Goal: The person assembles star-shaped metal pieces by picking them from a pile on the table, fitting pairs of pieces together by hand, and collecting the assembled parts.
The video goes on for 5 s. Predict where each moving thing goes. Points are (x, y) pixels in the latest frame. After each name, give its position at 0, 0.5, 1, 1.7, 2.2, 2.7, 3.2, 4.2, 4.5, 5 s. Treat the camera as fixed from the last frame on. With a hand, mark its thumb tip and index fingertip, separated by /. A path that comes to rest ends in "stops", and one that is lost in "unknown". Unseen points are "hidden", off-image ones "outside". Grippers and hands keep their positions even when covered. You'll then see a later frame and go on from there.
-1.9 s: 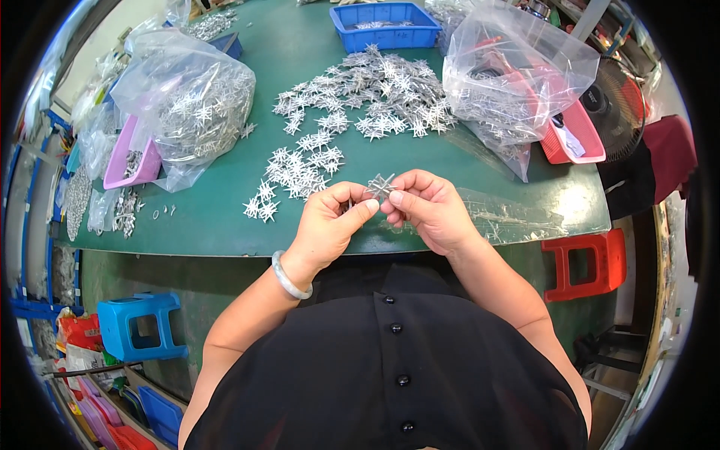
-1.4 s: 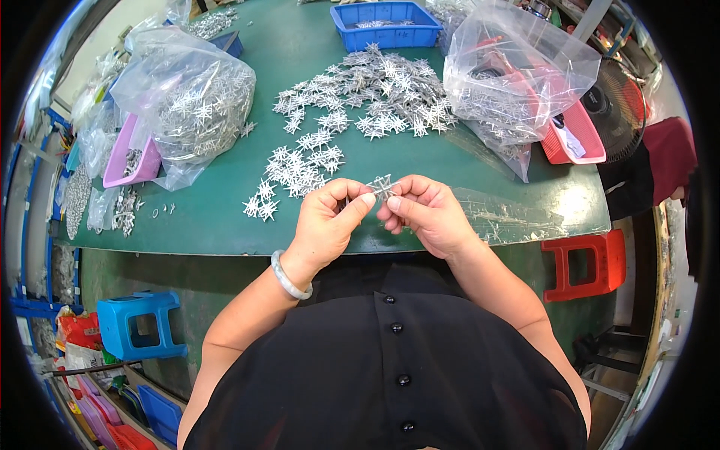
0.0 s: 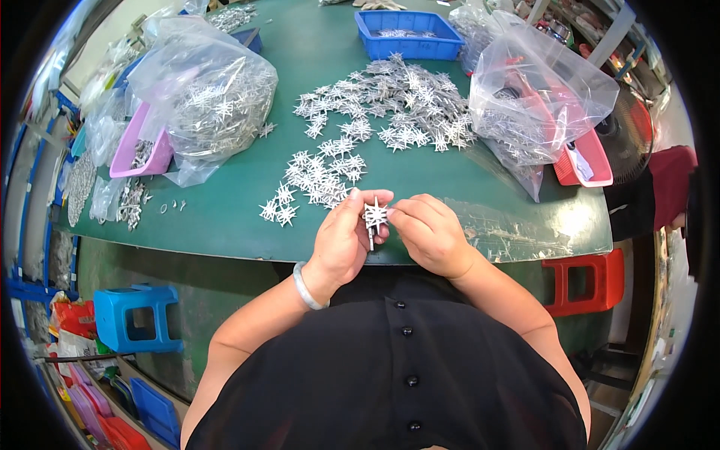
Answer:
silver star-shaped metal piece: hidden hidden (357, 171) (359, 188) (361, 199) (364, 197) (346, 203) (355, 186) (356, 188) (349, 194)
left hand: (358, 192)/(387, 197) (331, 210)/(335, 193) (331, 202)/(337, 197) (349, 200)/(355, 204) (349, 201)/(357, 207) (352, 204)/(367, 207) (356, 211)/(354, 194) (333, 194)/(337, 193) (342, 195)/(344, 194) (334, 192)/(339, 176)
right hand: (400, 227)/(396, 214) (369, 164)/(355, 154) (370, 175)/(355, 160) (369, 183)/(361, 171) (369, 193)/(356, 196) (374, 194)/(362, 206) (358, 204)/(352, 204) (362, 187)/(368, 179) (366, 190)/(369, 182) (370, 210)/(367, 197)

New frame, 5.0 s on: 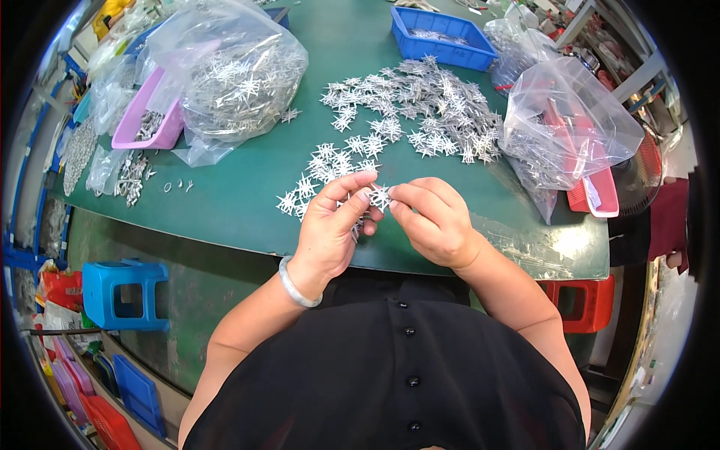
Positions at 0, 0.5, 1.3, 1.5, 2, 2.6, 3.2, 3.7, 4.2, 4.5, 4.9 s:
silver star-shaped metal piece: (380, 198) (378, 198) (359, 213) hidden hidden hidden hidden hidden hidden hidden hidden
silver star-shaped metal piece: hidden hidden hidden hidden hidden (367, 175) (390, 203) (398, 203) (396, 208) (380, 210) hidden
bunch of silver metal stars: (357, 226) (351, 226) (345, 229) (336, 221) (344, 228) (346, 221) (348, 213) (353, 214) (350, 218) (341, 220) (308, 227)
left hand: (365, 193)/(371, 177) (361, 196)/(366, 181) (347, 199)/(347, 202) (336, 199)/(338, 194) (349, 201)/(353, 197) (352, 195)/(348, 181) (380, 202)/(380, 201) (386, 207)/(391, 195) (379, 213)/(388, 199) (365, 214)/(371, 203) (294, 198)/(307, 207)
right hand: (400, 217)/(401, 204) (397, 206)/(399, 202) (385, 189)/(385, 180) (374, 172)/(374, 157) (378, 178)/(378, 162) (375, 181)/(377, 160) (400, 206)/(400, 199) (413, 206)/(415, 200) (415, 219)/(412, 210) (395, 218)/(397, 204) (362, 170)/(363, 160)

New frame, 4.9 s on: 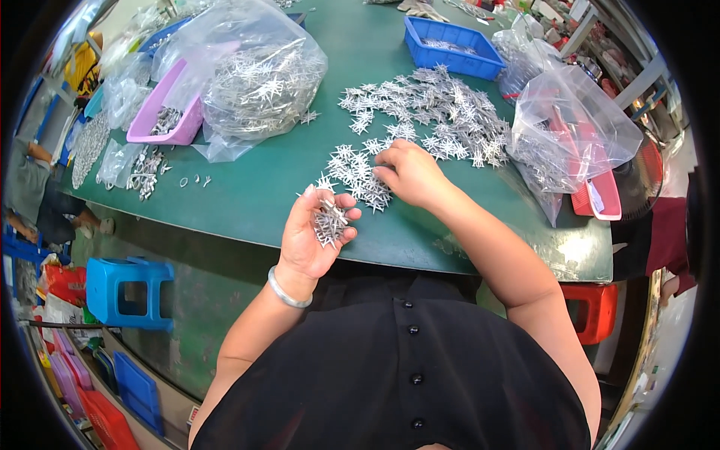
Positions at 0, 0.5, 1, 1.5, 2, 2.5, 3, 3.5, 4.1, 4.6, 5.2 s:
silver star-shaped metal piece: hidden (364, 172) (379, 179) (394, 182) (408, 185) hidden hidden hidden hidden hidden hidden
silver star-shaped metal piece: hidden hidden hidden hidden hidden hidden hidden (387, 191) (400, 195) (413, 202) (417, 205)
bunch of silver metal stars: (328, 223) (329, 225) (339, 200) (351, 202) (363, 206) (356, 221) (323, 225) (328, 235) (374, 231) (372, 214) (376, 215)
left hand: (316, 194)/(328, 203) (322, 197)/(335, 193) (365, 188)/(367, 181) (378, 193)/(382, 184) (388, 197)/(394, 188) (356, 188)/(370, 181) (322, 200)/(333, 190) (329, 207)/(338, 201) (384, 201)/(388, 197) (399, 206)/(402, 201) (402, 211)/(406, 204)
right hand: (379, 172)/(380, 162) (370, 174)/(375, 169) (393, 179)/(396, 173) (406, 182)/(408, 181) (420, 191)/(420, 190) (543, 118)/(545, 123) (410, 184)/(400, 170) (393, 194)/(383, 177) (413, 195)/(420, 187) (425, 200)/(429, 190) (428, 209)/(428, 199)

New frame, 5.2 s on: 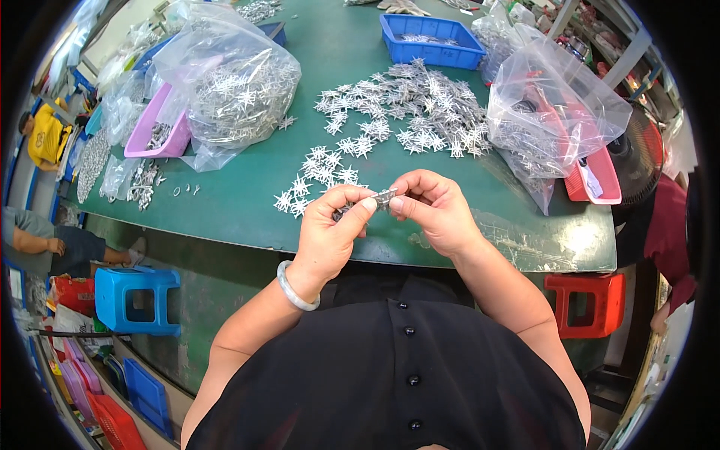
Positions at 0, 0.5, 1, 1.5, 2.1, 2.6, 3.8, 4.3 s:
silver star-shaped metal piece: (384, 199) (386, 201) (388, 200) (392, 203) (391, 202) (396, 203) (362, 215) hidden
bunch of silver metal stars: (343, 211) (345, 213) (348, 211) (349, 211) (353, 211) (356, 214) (346, 232) (299, 232)
left hand: (369, 206)/(373, 199) (371, 205)/(375, 198) (375, 208)/(378, 188) (376, 211)/(380, 186) (379, 210)/(382, 188) (384, 210)/(385, 205) (346, 200)/(357, 207) (293, 213)/(300, 188)
right hand: (395, 203)/(394, 192) (398, 202)/(395, 194) (408, 212)/(404, 200) (408, 223)/(404, 208) (408, 218)/(404, 208) (408, 211)/(406, 201) (401, 201)/(388, 201) (366, 197)/(367, 180)

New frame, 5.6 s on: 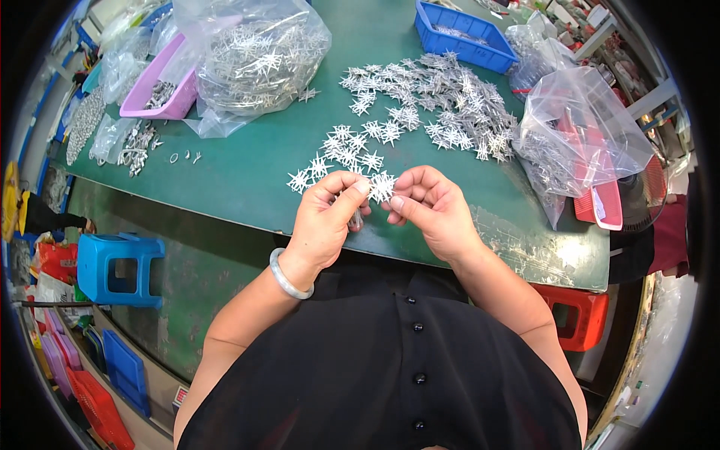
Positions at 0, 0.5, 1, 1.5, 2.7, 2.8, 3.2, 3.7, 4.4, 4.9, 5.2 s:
silver star-shaped metal piece: (381, 187) (384, 188) (389, 194) (390, 197) (389, 187) (386, 185) (293, 132) hidden hidden hidden hidden
bunch of silver metal stars: (354, 218) (349, 211) (343, 204) (344, 204) (364, 224) (362, 220) (284, 156) outside hidden hidden hidden
right hand: (396, 198)/(396, 186) (400, 199)/(401, 185) (406, 199)/(391, 199) (404, 207)/(397, 199) (401, 203)/(410, 186) (401, 201)/(410, 183) (421, 200)/(425, 186) (439, 208)/(442, 197) (415, 191)/(413, 178) (378, 169)/(378, 157) (382, 168)/(381, 156)

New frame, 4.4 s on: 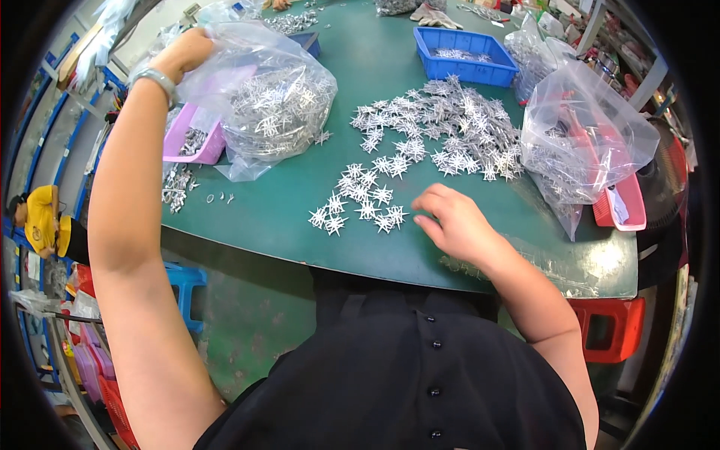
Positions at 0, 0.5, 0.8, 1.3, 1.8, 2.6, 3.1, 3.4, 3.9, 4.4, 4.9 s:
silver star-shaped metal piece: hidden hidden hidden (389, 196) (388, 193) (414, 203) (420, 203) (420, 202) (421, 207) (421, 200) (404, 210)
left hand: (224, 45)/(218, 45) (167, 68)/(160, 58) (277, 186)/(277, 171) (346, 238)/(347, 227) (350, 239)/(350, 227) (409, 219)/(411, 217) (405, 201)/(412, 201) (404, 200)/(410, 200) (404, 204)/(411, 202) (413, 219)/(421, 197) (385, 206)/(399, 200)
right hand: (422, 220)/(419, 209) (389, 202)/(389, 191) (394, 201)/(392, 190) (398, 198)/(391, 185) (393, 203)/(389, 189) (433, 197)/(427, 197) (437, 215)/(425, 215) (433, 220)/(420, 221) (430, 222)/(421, 223) (433, 219)/(431, 216) (420, 227)/(421, 219)

